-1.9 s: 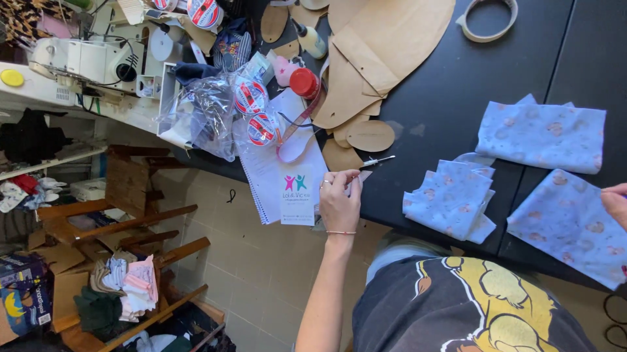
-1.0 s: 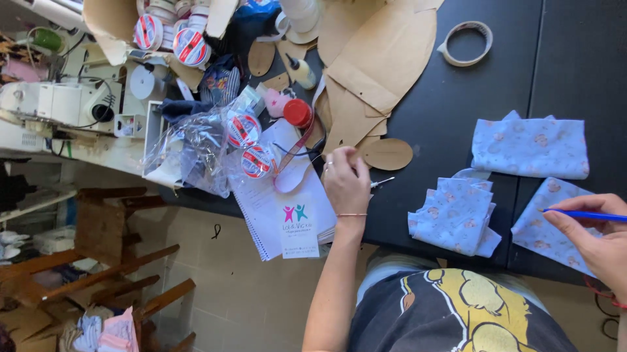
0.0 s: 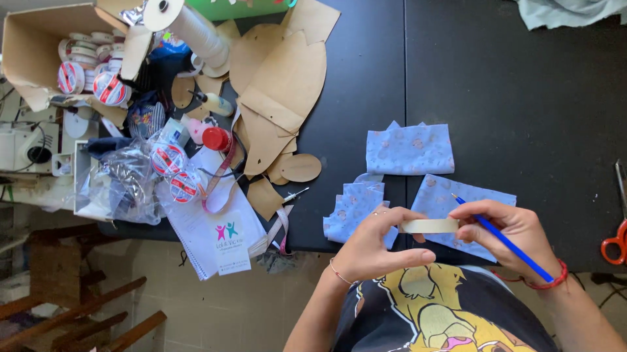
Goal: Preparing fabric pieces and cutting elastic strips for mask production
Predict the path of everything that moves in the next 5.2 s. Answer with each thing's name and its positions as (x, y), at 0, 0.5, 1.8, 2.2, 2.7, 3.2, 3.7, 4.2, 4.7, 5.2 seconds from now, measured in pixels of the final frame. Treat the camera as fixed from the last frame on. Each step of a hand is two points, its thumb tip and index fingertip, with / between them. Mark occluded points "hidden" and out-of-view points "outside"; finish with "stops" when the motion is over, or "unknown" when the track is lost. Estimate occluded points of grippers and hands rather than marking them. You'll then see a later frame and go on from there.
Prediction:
masking tape roll: (429, 226) (426, 258) (432, 265) (398, 217) (404, 232) (388, 228) (328, 238) (274, 246) (304, 251) (357, 248)
blue pencil: (504, 240) (525, 249) (522, 247) (495, 262) (453, 255) (431, 246) (405, 252) (360, 222) (361, 214) (406, 230)
left hand: (431, 255)/(429, 229) (418, 270)/(424, 271) (426, 266)/(432, 271) (408, 256)/(416, 213) (380, 233)/(385, 241) (388, 233)/(381, 219) (367, 231)/(366, 232) (267, 248)/(266, 227) (284, 250)/(287, 227) (339, 251)/(340, 218)
right hand: (458, 233)/(452, 217) (461, 238)/(454, 249) (433, 244)/(451, 266) (458, 233)/(444, 204) (415, 243)/(410, 217) (401, 227)/(403, 224) (376, 231)/(376, 231) (356, 216)/(358, 215) (359, 207)/(359, 200) (349, 242)/(365, 252)

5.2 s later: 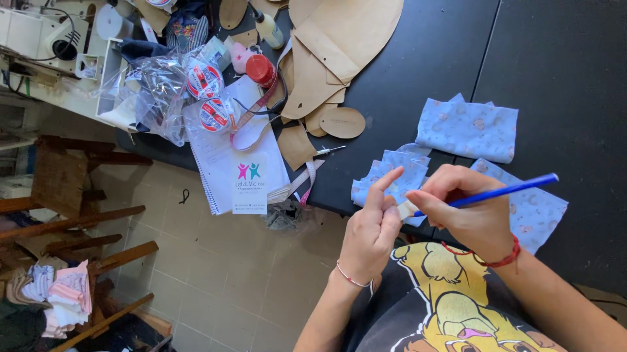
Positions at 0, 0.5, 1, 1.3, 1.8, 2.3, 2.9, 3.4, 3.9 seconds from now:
masking tape roll: (407, 209) (430, 213) (432, 219) (436, 218) (435, 218) (434, 218) (410, 195) (392, 188) (326, 148)
blue pencil: (488, 195) (496, 176) (503, 177) (505, 179) (506, 176) (503, 175) (484, 232) (485, 228) (530, 219)
left hand: (390, 206)/(398, 173) (415, 209)/(423, 173) (418, 212)/(426, 177) (420, 213)/(428, 176) (421, 212)/(429, 176) (420, 210)/(428, 175) (414, 199)/(413, 168) (388, 182)/(388, 183) (346, 162)/(346, 142)
right hand: (411, 197)/(430, 210) (449, 164)/(448, 195) (457, 166)/(455, 198) (456, 166)/(454, 199) (459, 161)/(455, 194) (458, 162)/(454, 195) (429, 197)/(427, 193) (441, 188)/(440, 192) (508, 214)/(514, 214)

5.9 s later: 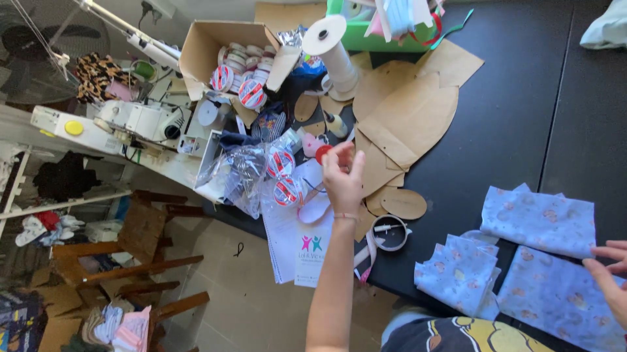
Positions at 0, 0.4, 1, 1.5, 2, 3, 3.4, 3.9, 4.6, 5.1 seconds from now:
spool of white elastic: (333, 59) (334, 47) (397, 91) (556, 271) (562, 239) (521, 104) stops
measuring tape: (313, 196) (313, 196) (313, 196) (313, 196) (313, 196) (313, 196) (313, 196) (335, 159) (453, 219) (590, 232)
left hand: (360, 153)/(350, 144) (336, 44)/(315, 54) (343, 109)/(340, 121) (497, 220)/(487, 233) (485, 187)/(494, 196) (493, 116)/(483, 119) (361, 156)/(360, 148) (369, 150)/(362, 146) (504, 203)/(506, 211) outside
right hand: (583, 264)/(589, 252) (567, 305)/(572, 286) (561, 214)/(564, 191) (589, 304)/(571, 242) outside unknown

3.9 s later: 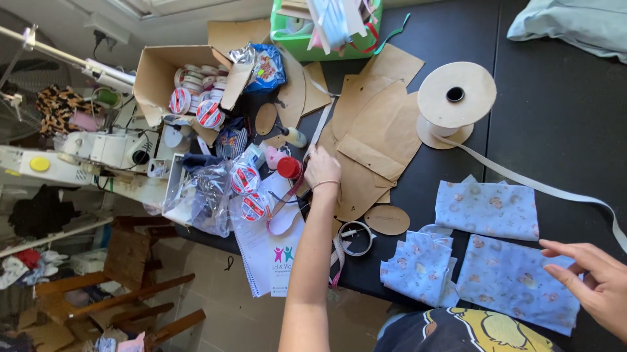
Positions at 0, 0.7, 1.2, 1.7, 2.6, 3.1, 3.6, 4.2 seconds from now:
measuring tape: (304, 168) (419, 216) (556, 214) (595, 196) (603, 193) (613, 190) outside (612, 209)
left hand: (329, 159)/(322, 155) (434, 205)/(434, 213) (565, 215)/(552, 210) (578, 187)/(563, 185) (551, 188)/(569, 182) (559, 181)/(562, 182) (593, 199)/(592, 201) (582, 198)/(595, 173)
right hand: (548, 268)/(541, 243) (473, 267)/(478, 209) outside outside outside outside outside outside

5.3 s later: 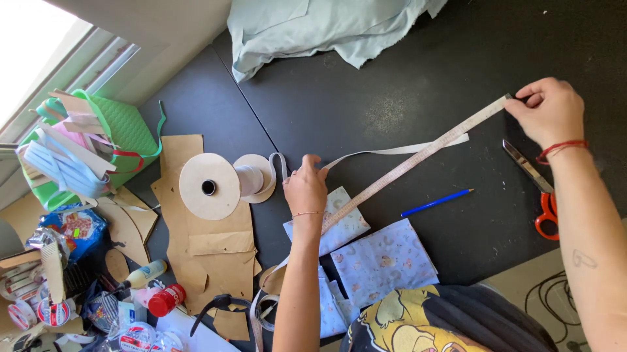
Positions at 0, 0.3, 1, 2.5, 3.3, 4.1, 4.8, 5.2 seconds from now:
measuring tape: (392, 176) (375, 189) (375, 189) (401, 173) (389, 181) (384, 182) stops
left hand: (323, 170)/(318, 165) (319, 156)/(318, 158) (350, 171)/(351, 177) (372, 203)/(368, 204) (358, 208)/(353, 213) (348, 213)/(347, 218) (347, 213)/(346, 218) (356, 209)/(350, 208)
right hand: (509, 103)/(516, 100) (415, 147)/(413, 123) (384, 176)/(381, 169) (504, 101)/(518, 98) stops

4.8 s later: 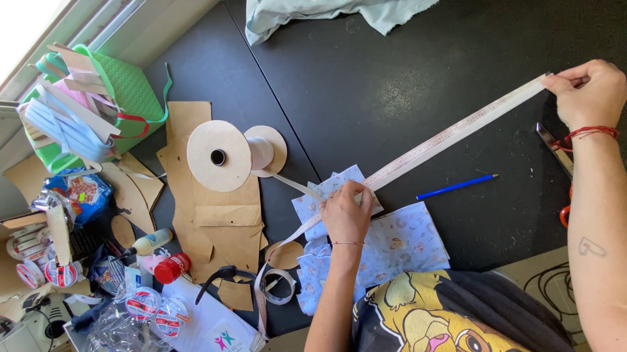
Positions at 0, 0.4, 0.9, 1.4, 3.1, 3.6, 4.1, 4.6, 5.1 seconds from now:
spool of white elastic: (236, 154) (236, 154) (236, 154) (236, 154) (236, 154) (226, 128) (204, 123) stops
measuring tape: (404, 160) (403, 160) (404, 162) (405, 159) (375, 184) stops
orange-handled scissors: (560, 159) (560, 159) (560, 159) (563, 185) (395, 219) (494, 216) (598, 212) stops
cut white elastic strip: hidden hidden hidden hidden (417, 151) (417, 151) (417, 151) (417, 158) (429, 179)
left hand: (362, 191)/(360, 196) (372, 187)/(365, 186) (365, 187)/(366, 189) (367, 188)/(371, 192) (272, 189)/(263, 186) (246, 148)/(239, 158) (274, 204)/(260, 199) (404, 255)/(400, 253) (447, 282)/(433, 265)
right hand: (544, 75)/(559, 78) (545, 76)/(559, 77) (546, 77)/(560, 79) (573, 207)/(587, 188) (418, 240)/(418, 213) unknown

